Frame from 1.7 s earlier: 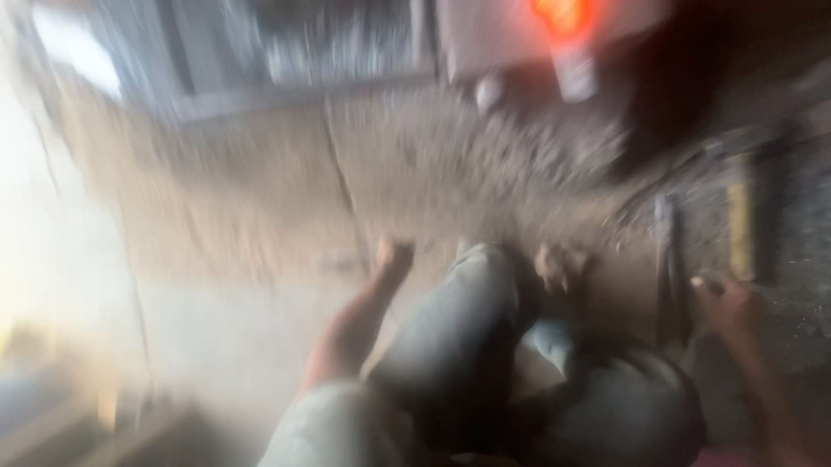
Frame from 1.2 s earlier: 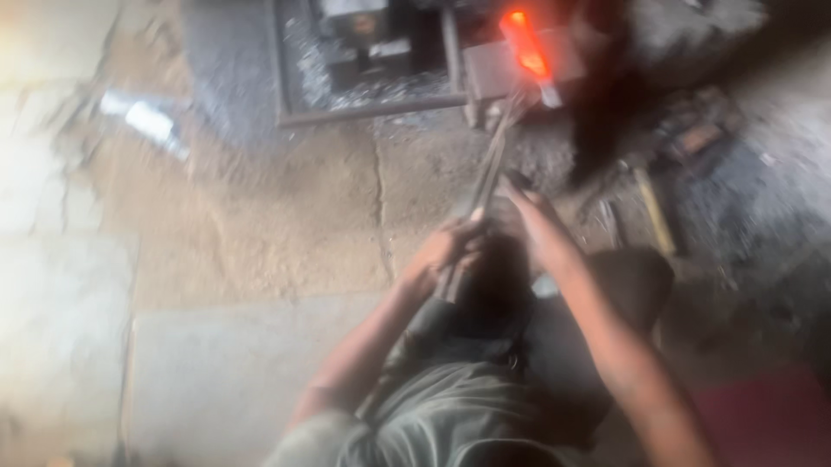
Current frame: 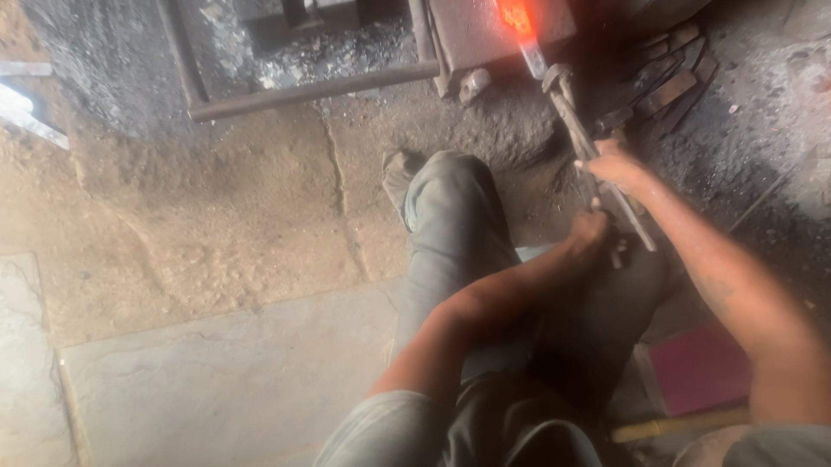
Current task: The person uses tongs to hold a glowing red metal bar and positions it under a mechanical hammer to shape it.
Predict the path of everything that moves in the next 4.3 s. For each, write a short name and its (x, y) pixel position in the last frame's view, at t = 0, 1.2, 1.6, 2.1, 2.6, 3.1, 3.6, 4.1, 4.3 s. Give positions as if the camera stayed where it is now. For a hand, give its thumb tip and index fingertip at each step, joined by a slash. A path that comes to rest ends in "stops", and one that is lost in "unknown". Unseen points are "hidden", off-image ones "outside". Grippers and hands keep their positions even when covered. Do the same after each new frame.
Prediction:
flat-jawed forging tongs: (591, 156) (561, 130) (549, 140) (532, 125) (423, 25) (313, 21) (281, 12) (266, 3) outside
glowing red metal bar: (518, 21) (532, 15) (558, 8) outside outside outside outside outside outside
left hand: (607, 216)/(615, 219) (590, 194)/(589, 204) (560, 197)/(559, 209) (537, 177)/(535, 195) (420, 112)/(415, 127) (335, 98)/(334, 116) (302, 91)/(314, 115) (292, 84)/(294, 104) (282, 78)/(293, 102)
right hand: (578, 164)/(580, 162) (548, 145)/(556, 150) (533, 147)/(543, 149) (533, 122)/(525, 140) (413, 19)/(418, 55) (312, 11)/(329, 46) (278, 1)/(296, 33) outside/(287, 34) outside/(282, 34)

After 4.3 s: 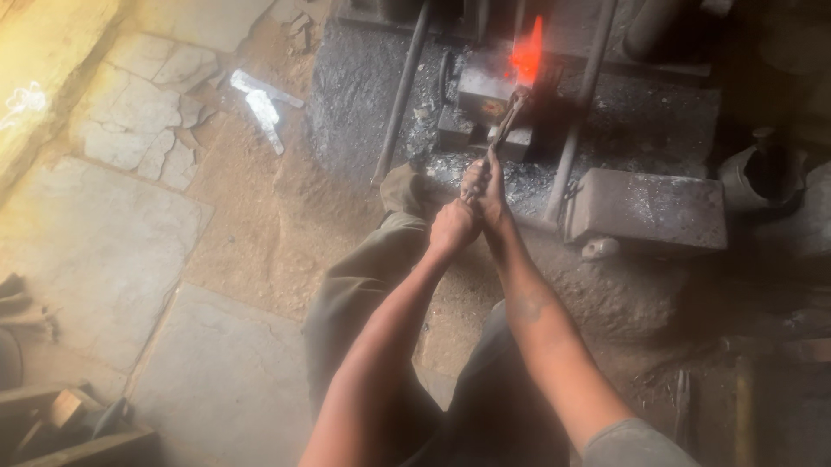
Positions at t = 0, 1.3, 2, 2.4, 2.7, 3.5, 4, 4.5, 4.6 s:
flat-jawed forging tongs: (492, 148) (501, 169) (511, 206) (505, 219) (507, 219) (495, 230) (487, 231) (477, 233) (475, 233)
glowing red metal bar: (528, 56) (529, 66) (539, 99) (531, 107) (524, 111) (513, 124) (503, 127) (486, 132) (483, 134)
left hand: (473, 200)/(469, 216) (482, 221)/(480, 233) (491, 263)/(489, 285) (489, 280)/(485, 299) (488, 288)/(488, 306) (484, 300)/(482, 319) (476, 299)/(476, 319) (468, 300)/(468, 316) (466, 297)/(470, 316)
right hand: (493, 147)/(490, 171) (505, 164)/(502, 190) (510, 200)/(506, 227) (504, 216)/(500, 241) (503, 217)/(499, 242) (492, 230)/(494, 258) (483, 230)/(484, 256) (474, 229)/(476, 256) (474, 230)/(476, 257)

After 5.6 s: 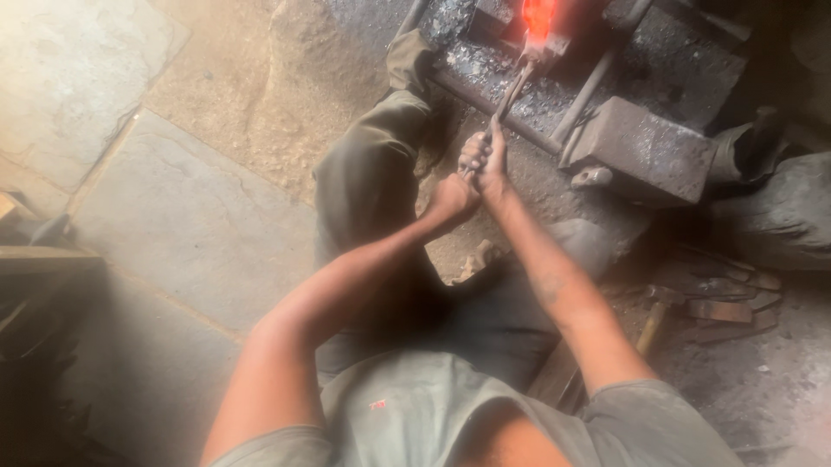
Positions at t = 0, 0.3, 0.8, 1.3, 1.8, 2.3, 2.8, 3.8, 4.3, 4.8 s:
flat-jawed forging tongs: (496, 121) (497, 127) (509, 130) (522, 127) (531, 122) (526, 108) (523, 96) (524, 81) (530, 67) (529, 56)
glowing red metal bar: (539, 18) (544, 14) (571, 16) (585, 27) (595, 29) (599, 15) (597, 8) outside outside outside
left hand: (475, 177)/(469, 193) (477, 189)/(468, 198) (478, 190)/(473, 206) (485, 183)/(474, 202) (499, 169)/(484, 195) (497, 150)/(477, 174) (490, 138)/(472, 163) (491, 120)/(474, 138) (499, 108)/(482, 134) (501, 97)/(485, 126)
right hand: (498, 115)/(492, 145) (499, 120)/(493, 151) (510, 126)/(498, 155) (520, 125)/(507, 153) (528, 119)/(515, 147) (524, 104)/(509, 128) (521, 91)/(506, 115) (522, 72)/(508, 96) (526, 63)/(516, 91) (526, 55)/(515, 83)

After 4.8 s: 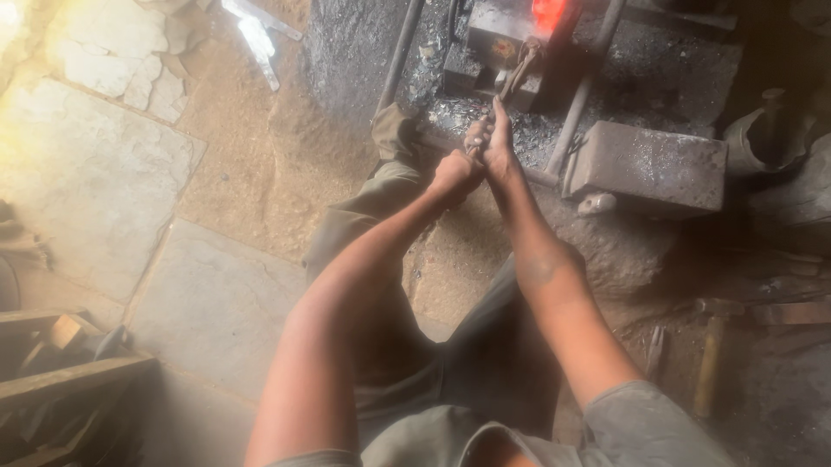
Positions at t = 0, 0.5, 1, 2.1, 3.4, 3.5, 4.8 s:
flat-jawed forging tongs: (500, 100) (508, 98) (505, 107) (503, 135) (499, 117) (501, 114) (491, 104)
left hand: (479, 147)/(471, 175) (488, 148)/(478, 174) (486, 153)/(478, 177) (486, 186)/(479, 212) (489, 170)/(489, 194) (489, 166)/(488, 192) (479, 152)/(478, 174)
right hand: (499, 96)/(494, 124) (503, 94)/(500, 124) (500, 101)/(494, 126) (499, 128)/(496, 156) (501, 109)/(503, 137) (502, 106)/(502, 134) (497, 92)/(499, 121)

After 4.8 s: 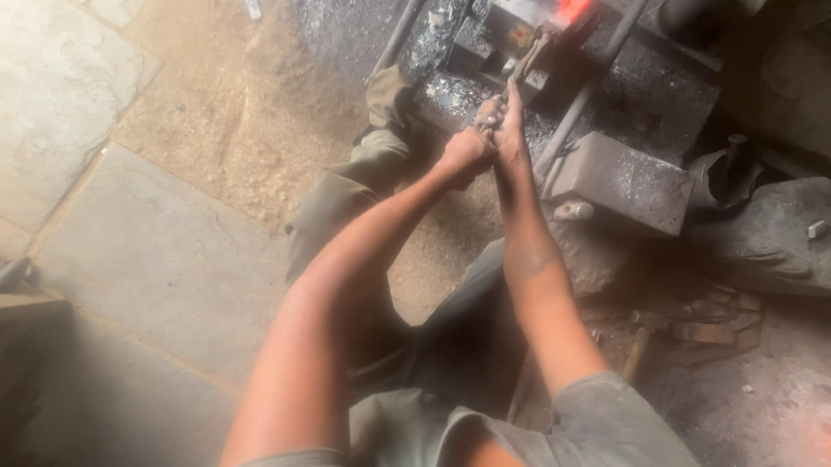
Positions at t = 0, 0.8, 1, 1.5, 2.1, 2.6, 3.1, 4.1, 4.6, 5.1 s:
flat-jawed forging tongs: (509, 88) (504, 117) (502, 129) (493, 162) (493, 155) (497, 158) (488, 149) (561, 261) (554, 266) (546, 272)
glowing red metal bar: (573, 10) (581, 10) (580, 22) (569, 52) (568, 46) (569, 52) (550, 41) (650, 187) hidden hidden
left hand: (490, 133)/(483, 156) (485, 170)/(476, 196) (485, 185)/(474, 214) (481, 226)/(470, 252) (477, 218)/(474, 246) (484, 222)/(477, 251) (478, 226)/(476, 241) (506, 279)/(501, 281) (471, 268)/(467, 270) (493, 284)/(490, 285)
right hand: (513, 78)/(508, 108) (499, 112)/(493, 136) (496, 122)/(488, 150) (488, 155)/(486, 185) (488, 150)/(485, 179) (491, 152)/(487, 181) (484, 152)/(483, 183) (552, 242)/(540, 254) (414, 183)/(407, 197) (410, 179)/(404, 188)

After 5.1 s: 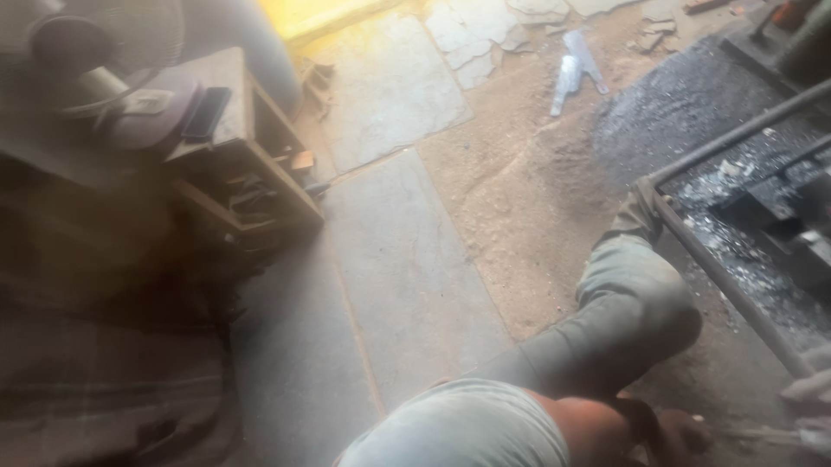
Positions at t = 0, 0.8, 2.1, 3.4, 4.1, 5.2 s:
flat-jawed forging tongs: (740, 435) (736, 426) (769, 295) (775, 297) (780, 297) (800, 280)
left hand: (659, 413)/(653, 413) (637, 425)/(633, 422) (712, 334)/(696, 353) (711, 333)/(690, 351) (720, 339)/(701, 360) (756, 323)/(734, 346)
right hand: (607, 265)/(597, 271) (714, 412)/(720, 425) (766, 294)/(739, 301) (740, 293)/(739, 311) (741, 296)/(743, 312) (768, 292)/(759, 300)

